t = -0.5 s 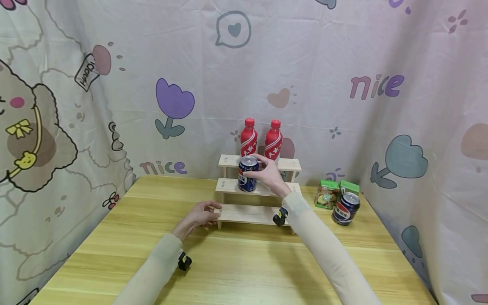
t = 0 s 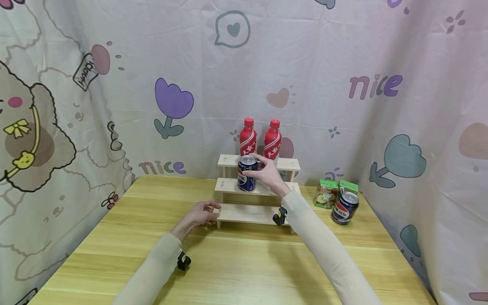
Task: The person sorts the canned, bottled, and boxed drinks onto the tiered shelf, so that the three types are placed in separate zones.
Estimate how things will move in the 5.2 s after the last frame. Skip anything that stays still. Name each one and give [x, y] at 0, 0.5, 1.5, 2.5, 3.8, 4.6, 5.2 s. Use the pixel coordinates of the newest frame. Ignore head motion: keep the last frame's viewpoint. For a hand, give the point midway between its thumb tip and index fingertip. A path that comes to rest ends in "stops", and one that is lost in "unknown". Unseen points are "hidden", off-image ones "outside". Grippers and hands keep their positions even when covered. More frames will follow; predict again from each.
right hand: [241, 164] [240, 164] [242, 164] [258, 171] [292, 186] [321, 187] [340, 189]

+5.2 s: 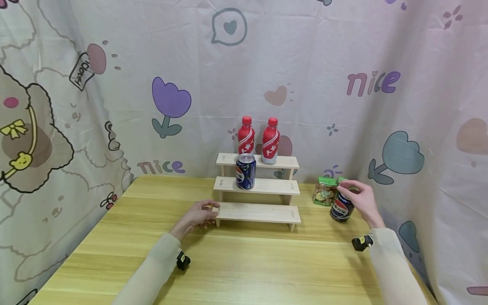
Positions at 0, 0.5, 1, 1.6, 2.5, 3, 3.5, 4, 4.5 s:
blue Pepsi can: [342, 206] [342, 206] [344, 205] [344, 205] [334, 204] [333, 198] [322, 194] [309, 193] [295, 190]
right hand: [338, 186] [344, 191] [345, 197] [345, 199] [336, 194] [332, 188] [320, 183] [307, 183] [293, 180]

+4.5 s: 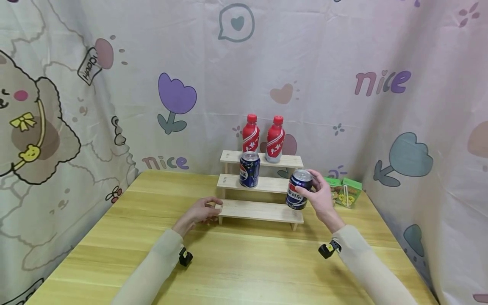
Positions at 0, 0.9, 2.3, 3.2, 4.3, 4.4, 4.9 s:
blue Pepsi can: [299, 190] [286, 178] [275, 172] stops
right hand: [297, 180] [284, 167] [271, 162] [271, 161] [284, 168] [287, 170] [303, 175]

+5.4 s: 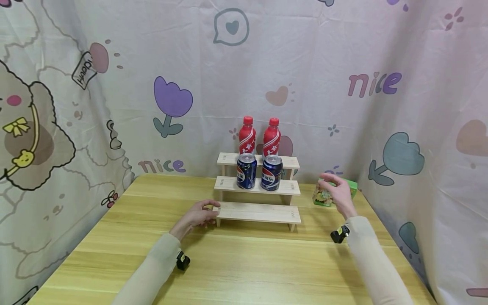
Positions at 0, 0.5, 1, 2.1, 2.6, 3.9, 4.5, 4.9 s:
green juice box: [323, 194] [323, 194] [325, 192] [321, 194] [319, 196] [317, 194] [308, 196] [299, 199]
right hand: [317, 179] [325, 183] [327, 181] [322, 186] [322, 189] [323, 184] [312, 186] [303, 189]

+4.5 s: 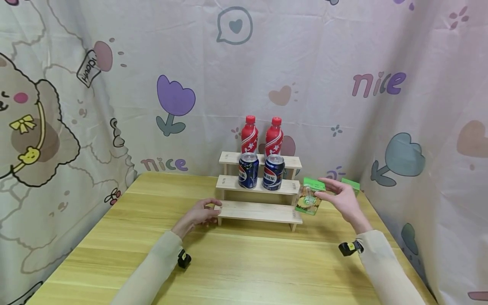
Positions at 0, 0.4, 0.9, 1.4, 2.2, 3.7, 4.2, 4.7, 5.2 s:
green juice box: [310, 197] [300, 199] [290, 199] [280, 200] [263, 202] [247, 199] stops
right hand: [314, 186] [305, 189] [295, 190] [283, 191] [264, 192] [246, 190] stops

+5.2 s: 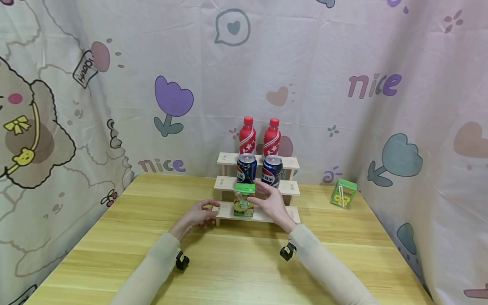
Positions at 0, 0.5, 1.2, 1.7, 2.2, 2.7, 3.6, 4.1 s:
right hand: [246, 190] [255, 195] [270, 193] [287, 192] [311, 189] [330, 190] [353, 188] [352, 187]

